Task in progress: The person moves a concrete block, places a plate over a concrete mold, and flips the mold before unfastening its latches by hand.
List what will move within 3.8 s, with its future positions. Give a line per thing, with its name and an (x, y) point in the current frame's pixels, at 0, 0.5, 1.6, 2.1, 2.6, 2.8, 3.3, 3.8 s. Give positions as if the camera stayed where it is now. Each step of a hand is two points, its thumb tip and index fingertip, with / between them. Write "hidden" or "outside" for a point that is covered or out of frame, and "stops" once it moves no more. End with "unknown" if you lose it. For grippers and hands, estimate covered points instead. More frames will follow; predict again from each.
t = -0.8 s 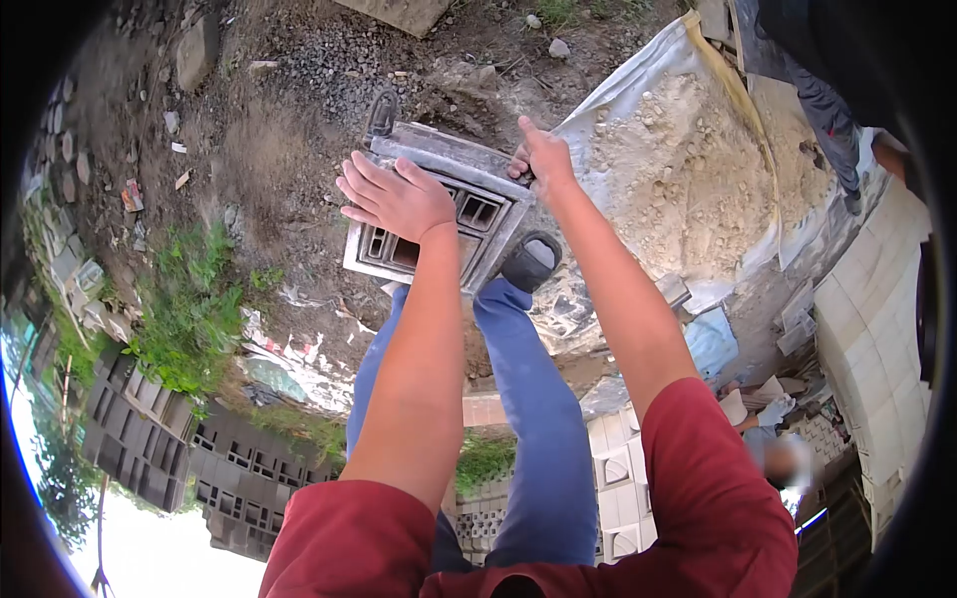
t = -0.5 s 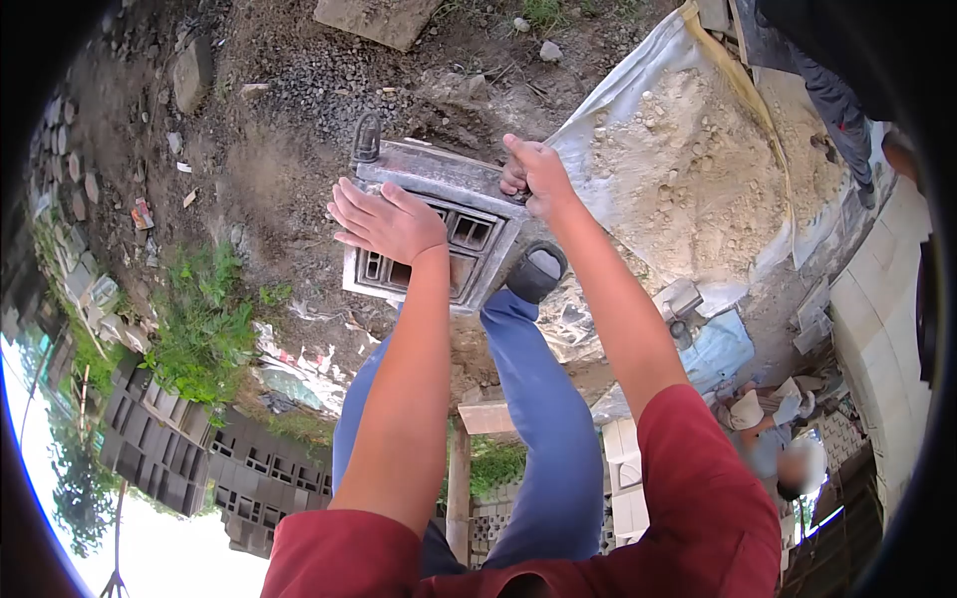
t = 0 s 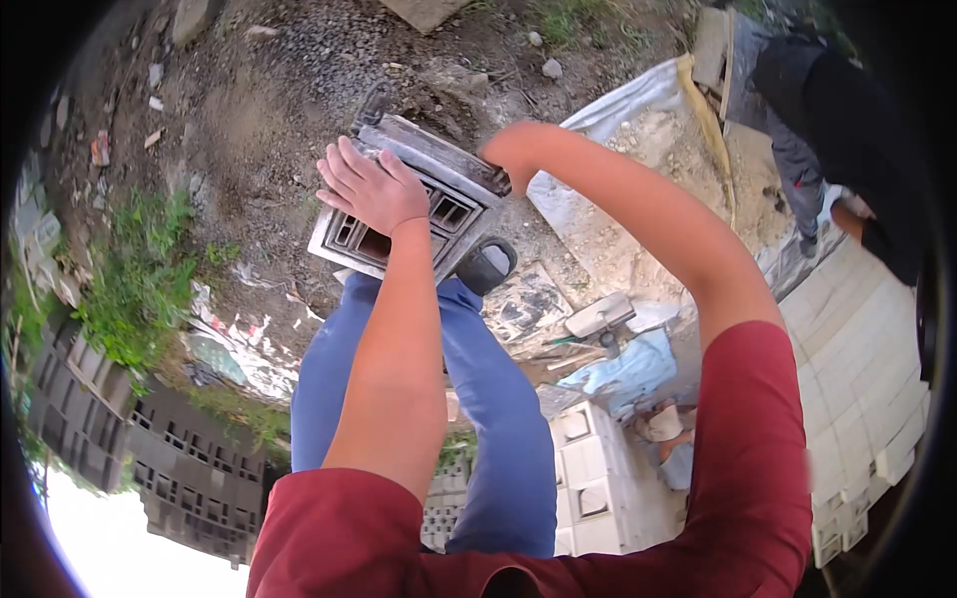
right hand: (518, 193)/(499, 171) (526, 197)/(516, 189) (520, 181)/(521, 162) (517, 124)/(503, 150) (517, 137)/(505, 152) (512, 144)/(504, 150) (507, 133)/(507, 148) (497, 157)/(520, 175)

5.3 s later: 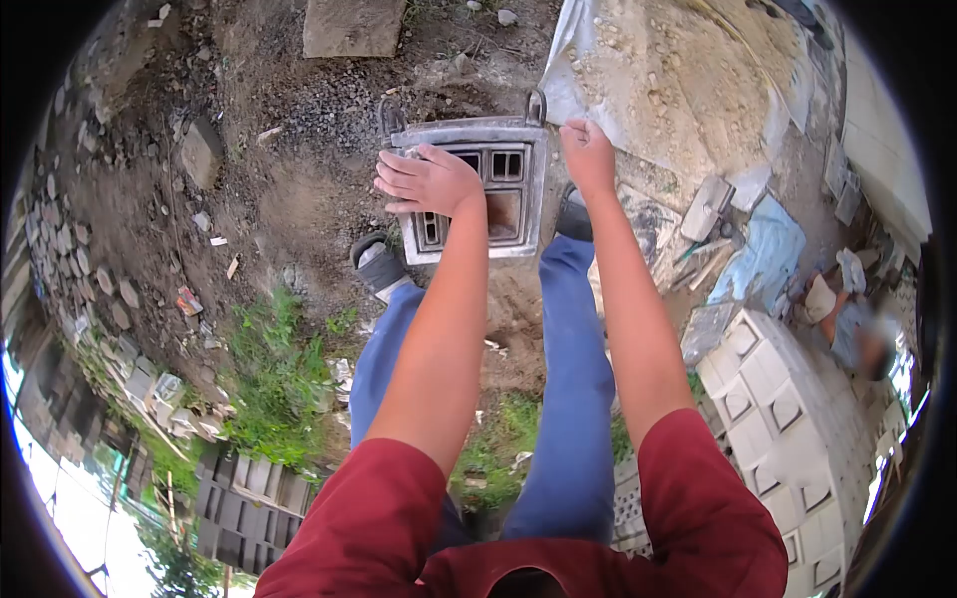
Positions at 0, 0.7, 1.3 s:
left hand: (422, 148)/(376, 158) (418, 162)/(382, 130) (406, 95)/(398, 97)
right hand: (561, 126)/(563, 122) (542, 140)/(543, 134) (540, 101)/(541, 96)

